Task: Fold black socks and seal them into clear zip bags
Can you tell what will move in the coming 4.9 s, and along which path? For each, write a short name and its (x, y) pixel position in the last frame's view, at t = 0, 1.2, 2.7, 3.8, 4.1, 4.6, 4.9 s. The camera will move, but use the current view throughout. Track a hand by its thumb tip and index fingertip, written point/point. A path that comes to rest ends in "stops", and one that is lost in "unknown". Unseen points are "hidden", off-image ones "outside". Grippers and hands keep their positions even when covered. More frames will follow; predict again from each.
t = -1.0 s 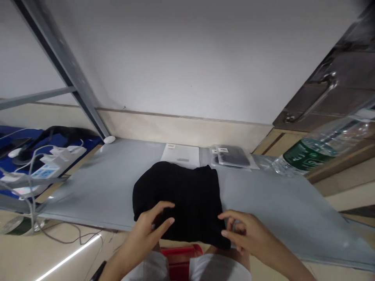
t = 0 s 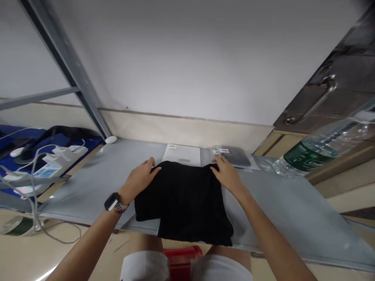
black fabric balaclava: (236, 157) (236, 157) (196, 161) (194, 138) (197, 144) (194, 145) (193, 146)
frosted Rockbros zip bag: (237, 158) (237, 158) (197, 158) (192, 140) (197, 144) (196, 143) (194, 144)
left hand: (159, 165)/(155, 166) (178, 238)/(185, 199) (206, 122)/(207, 123) (180, 123)/(176, 129) (192, 138)/(192, 138) (190, 134)/(191, 136) (192, 129)/(193, 133)
right hand: (213, 166)/(212, 163) (200, 225)/(203, 196) (210, 127)/(209, 132) (215, 129)/(216, 134) (213, 128)/(215, 133) (211, 136)/(214, 140) (200, 143)/(198, 140)

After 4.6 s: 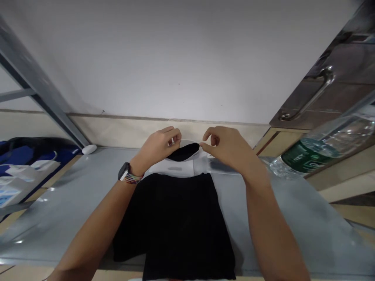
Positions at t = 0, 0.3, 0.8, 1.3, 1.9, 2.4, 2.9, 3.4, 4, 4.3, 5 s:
black fabric balaclava: (185, 151) (183, 152) (181, 158) (178, 157) (205, 131) (213, 119) (208, 120) (191, 135) (185, 141) (189, 136) (181, 221)
frosted Rockbros zip bag: (185, 151) (182, 153) (179, 161) (177, 160) (186, 149) (174, 161) (177, 161) (173, 166) stops
left hand: (177, 142)/(179, 144) (179, 136)/(181, 140) (180, 138)/(182, 143) (180, 139)/(182, 143) (179, 145)/(178, 148) (156, 156)/(166, 149) (173, 172)/(179, 164) (180, 154)/(180, 153) (184, 135)/(184, 132) (171, 132)/(171, 131) (162, 196)/(162, 187)
right hand: (202, 143)/(205, 147) (189, 152)/(187, 148) (183, 161)/(180, 156) (182, 160)/(179, 156) (216, 128)/(218, 131) (228, 117)/(228, 119) (223, 118)/(224, 121) (203, 131)/(204, 134) (193, 128)/(197, 134) (214, 123)/(220, 128) (204, 193)/(199, 186)

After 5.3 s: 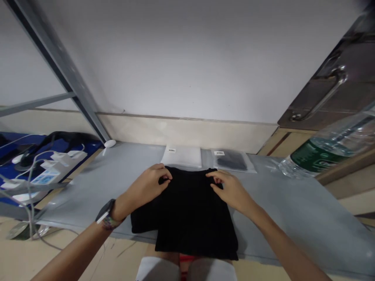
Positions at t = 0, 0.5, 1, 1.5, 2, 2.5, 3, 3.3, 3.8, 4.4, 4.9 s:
black fabric balaclava: (187, 209) (185, 212) (186, 212) (186, 212) (185, 212) (183, 239) (189, 225) (186, 210) stops
left hand: (167, 182)/(172, 182) (163, 265)/(175, 258) (160, 206)/(171, 197) (153, 183)/(150, 173) (152, 179)/(151, 175) (118, 224)/(109, 226) (152, 170)/(154, 164) (161, 172)/(159, 167) (165, 185)/(172, 174) (186, 213)/(191, 188) (183, 220)/(188, 190)
right hand: (215, 184)/(206, 175) (239, 263)/(230, 260) (221, 226)/(217, 226) (220, 190)/(217, 185) (213, 184)/(212, 181) (251, 229)/(249, 224) (230, 173)/(224, 167) (215, 176)/(213, 168) (202, 193)/(200, 176) (194, 214)/(193, 190) (225, 182)/(219, 180)

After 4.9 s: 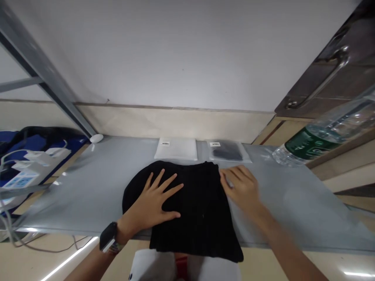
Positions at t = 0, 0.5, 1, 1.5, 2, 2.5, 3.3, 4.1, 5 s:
black fabric balaclava: (227, 151) (227, 151) (230, 148) (227, 151) (199, 159) (186, 148) (186, 152) (184, 156) (205, 150)
frosted Rockbros zip bag: (228, 151) (228, 151) (228, 145) hidden hidden (184, 146) (184, 151) (182, 153) (202, 151)
left hand: (179, 215)/(183, 185) (180, 217)/(189, 188) (208, 249)/(215, 206) (225, 133)/(231, 111) (209, 123)/(202, 132) (171, 120)/(168, 126) (172, 148)/(167, 147) (173, 150)/(174, 153) (196, 150)/(205, 139)
right hand: (221, 174)/(215, 173) (213, 159)/(211, 161) (228, 148)/(225, 149) (241, 119)/(237, 122) (215, 138)/(214, 145) (218, 153)/(217, 157) (209, 151)/(207, 153) (188, 161)/(185, 152) (215, 151)/(210, 148)

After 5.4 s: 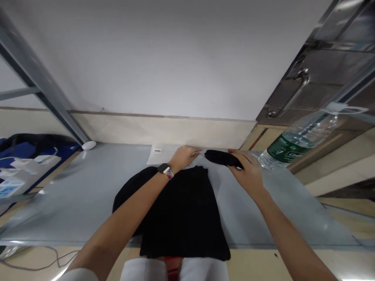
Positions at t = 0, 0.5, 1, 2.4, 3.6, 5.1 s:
black fabric balaclava: (223, 158) (233, 155) (220, 157) (175, 210) (172, 203) (174, 215)
left hand: (197, 154)/(202, 151) (193, 155)/(198, 155) (203, 156)/(199, 144) (152, 209)/(168, 206) (132, 167)/(140, 159) unknown
right hand: (229, 160)/(226, 154) (242, 159)/(241, 159) (220, 162)/(220, 163) (206, 213)/(199, 213) (201, 152)/(201, 154) (203, 174)/(202, 172)

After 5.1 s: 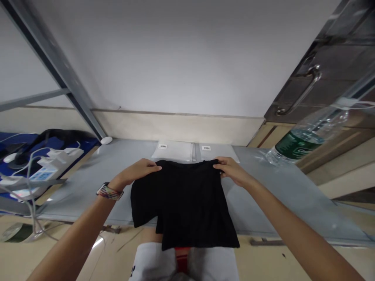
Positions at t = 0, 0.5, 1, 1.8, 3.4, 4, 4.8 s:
frosted Rockbros zip bag: (218, 152) (218, 152) (218, 152) (218, 152) (178, 149) stops
right hand: (212, 166)/(211, 165) (214, 164)/(211, 159) (193, 205)/(192, 183) (202, 178)/(204, 163) (180, 153)/(176, 152) (187, 157)/(192, 143) (198, 147)/(197, 145)

